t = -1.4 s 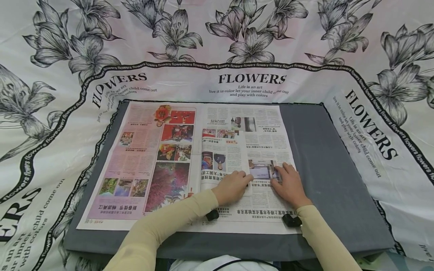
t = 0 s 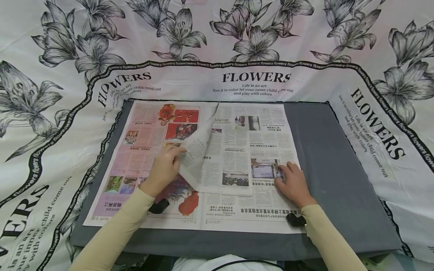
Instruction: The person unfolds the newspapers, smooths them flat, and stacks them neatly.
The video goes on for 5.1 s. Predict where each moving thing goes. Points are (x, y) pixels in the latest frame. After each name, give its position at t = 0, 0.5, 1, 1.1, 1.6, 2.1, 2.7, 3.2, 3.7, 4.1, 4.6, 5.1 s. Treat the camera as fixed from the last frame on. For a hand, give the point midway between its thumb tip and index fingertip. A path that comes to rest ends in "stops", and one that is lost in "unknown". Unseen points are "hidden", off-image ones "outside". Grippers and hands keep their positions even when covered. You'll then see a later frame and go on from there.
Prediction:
newspaper with city skyline photos: (212, 157) (205, 157) (205, 158) (205, 158) (204, 158) (204, 158) (203, 158) (203, 158) (202, 157) (202, 157) (203, 156) (198, 155)
left hand: (185, 153) (163, 164) (162, 171) (162, 172) (162, 173) (160, 171) (159, 168) (156, 169) (153, 171) (152, 170) (151, 169) (166, 172)
right hand: (281, 171) (281, 171) (282, 171) (281, 171) (281, 171) (255, 163) (231, 183) (233, 183) (234, 175) (233, 173) (232, 168) (231, 167)

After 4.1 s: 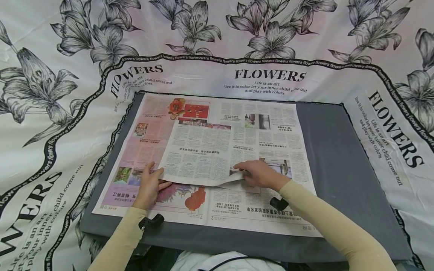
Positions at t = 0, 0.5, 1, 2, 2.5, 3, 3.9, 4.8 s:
newspaper with city skyline photos: (211, 154) (212, 152) (207, 151) (201, 160) (216, 146) (228, 150) stops
left hand: (161, 164) (160, 163) (175, 167) (185, 171) (169, 162) (163, 143) (166, 132) (177, 146)
right hand: (241, 171) (241, 167) (240, 166) (234, 160) (270, 136) (301, 146) (304, 175) (304, 152)

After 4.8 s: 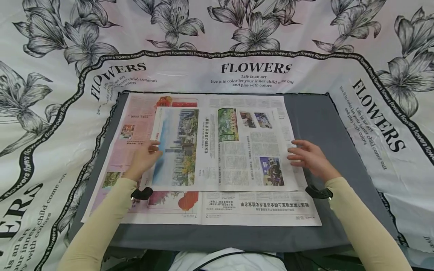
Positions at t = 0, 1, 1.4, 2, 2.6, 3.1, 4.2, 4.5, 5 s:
newspaper with city skyline photos: (219, 149) (210, 148) (209, 149) (210, 155) (214, 159) (215, 160) (218, 153) stops
left hand: (165, 146) (232, 177) (231, 182) (216, 183) (203, 172) (203, 161) (210, 146) unknown
right hand: (293, 144) (217, 136) (210, 138) (219, 142) (234, 151) (239, 161) (233, 173) (243, 168) (249, 164)

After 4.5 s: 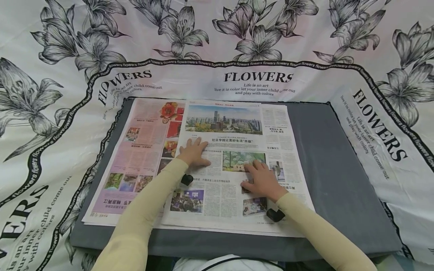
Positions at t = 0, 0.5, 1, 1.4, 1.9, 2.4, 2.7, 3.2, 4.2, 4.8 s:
right hand: (245, 174) (251, 170) (251, 170) (235, 160) (188, 169) (178, 174) (171, 179) (173, 183) (178, 180) (186, 174)

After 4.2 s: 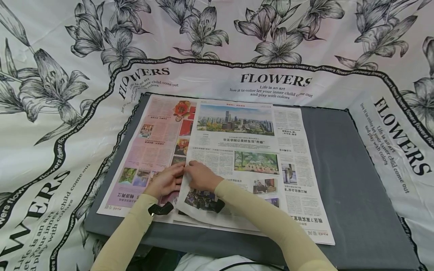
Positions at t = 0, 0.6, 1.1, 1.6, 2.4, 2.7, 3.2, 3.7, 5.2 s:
newspaper with city skyline photos: (233, 160) (232, 159) (234, 159) (235, 159) (236, 160) (243, 160) (245, 157) (230, 158) (219, 160)
left hand: (189, 163) (191, 169) (192, 168) (192, 166) (192, 162) (186, 158) (158, 152) (137, 156) (125, 162)
right hand: (190, 177) (199, 172) (202, 169) (218, 166) (265, 164) (292, 159) (333, 166) (333, 185) (319, 193)

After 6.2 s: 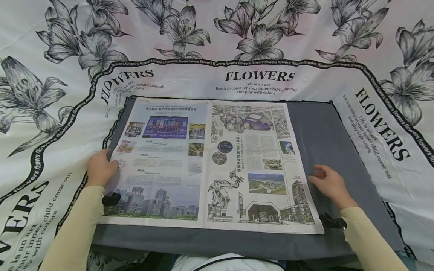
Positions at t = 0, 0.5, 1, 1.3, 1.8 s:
left hand: (119, 155) (203, 148) (208, 155) (187, 152) (148, 151)
right hand: (313, 171) (238, 153) (218, 156) (240, 156) (279, 156)

